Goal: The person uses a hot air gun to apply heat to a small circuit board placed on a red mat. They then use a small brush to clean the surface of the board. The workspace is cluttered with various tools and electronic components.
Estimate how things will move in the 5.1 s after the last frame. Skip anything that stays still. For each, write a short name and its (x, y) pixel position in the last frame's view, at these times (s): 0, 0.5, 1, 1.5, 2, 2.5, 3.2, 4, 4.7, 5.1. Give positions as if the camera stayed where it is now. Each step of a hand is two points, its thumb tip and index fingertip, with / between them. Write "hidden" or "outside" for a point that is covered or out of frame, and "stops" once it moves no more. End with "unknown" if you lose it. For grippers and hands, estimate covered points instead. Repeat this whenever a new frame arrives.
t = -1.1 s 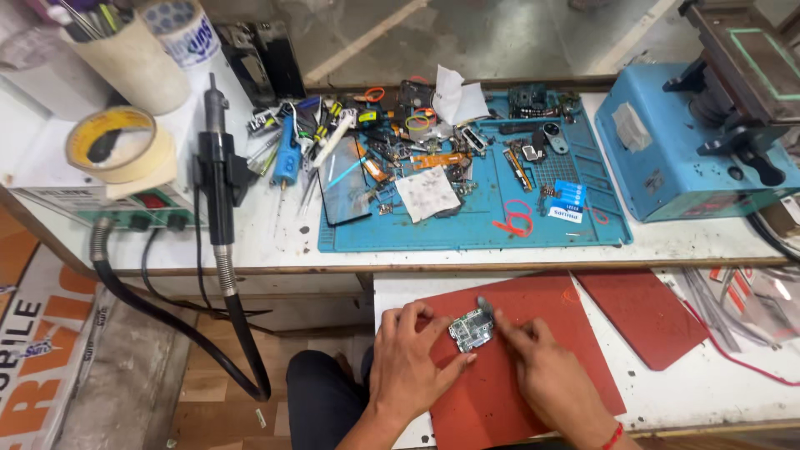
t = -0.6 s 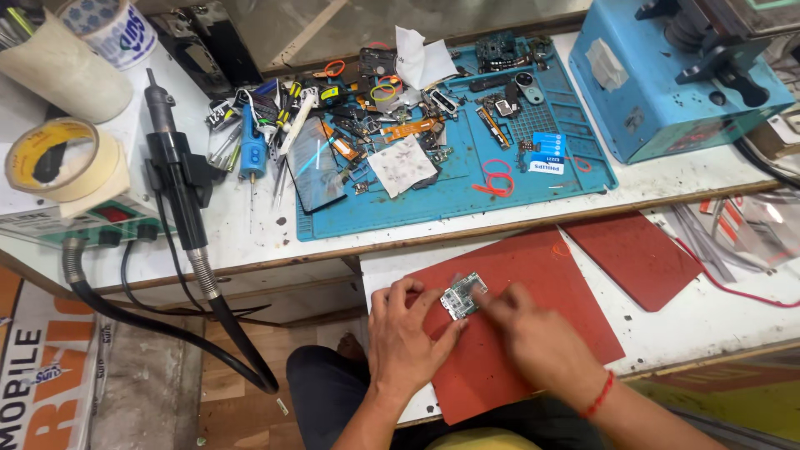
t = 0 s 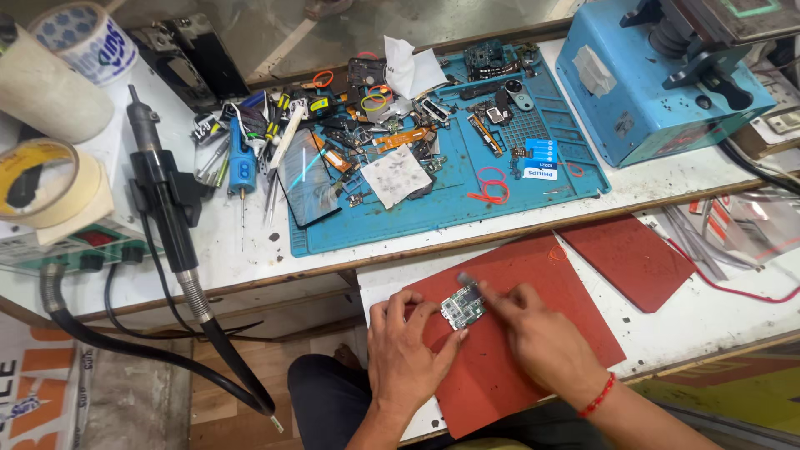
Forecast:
small grey cleaning brush: (471, 284) (473, 285) (471, 298) (457, 310) (458, 324) (446, 316) (465, 307) (466, 311) (478, 322) (477, 306)
right hand: (513, 336)/(477, 297) (516, 338)/(476, 296) (517, 331)/(482, 290) (507, 340)/(470, 300) (511, 360)/(467, 318) (509, 354)/(465, 314) (515, 339)/(481, 300) (518, 347)/(480, 311) (527, 358)/(488, 319) (525, 336)/(490, 298)

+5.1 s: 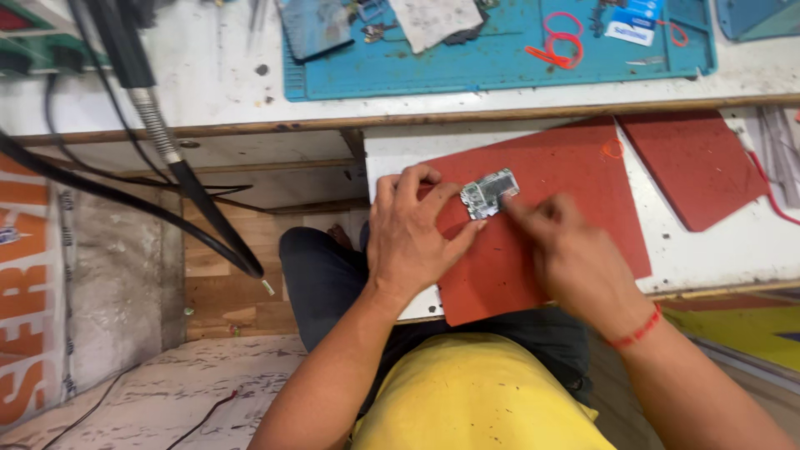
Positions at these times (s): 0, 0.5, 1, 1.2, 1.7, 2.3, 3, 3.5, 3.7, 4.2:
small grey cleaning brush: (496, 195) (486, 212) (481, 189) (502, 170) (491, 177) (502, 159) (496, 172) (505, 161) (484, 177) (498, 177)
left hand: (477, 227)/(457, 192) (479, 230)/(456, 176) (474, 227)/(458, 186) (476, 229)/(456, 193) (476, 221)/(454, 184) (477, 214)/(457, 175) stops
right hand: (545, 234)/(514, 187) (530, 259)/(493, 207) (533, 233)/(503, 185) (534, 225)/(510, 181) (537, 215)/(507, 167) (534, 221)/(506, 176) (534, 221)/(502, 177) (538, 219)/(512, 177) (529, 222)/(501, 180) (541, 223)/(511, 181)

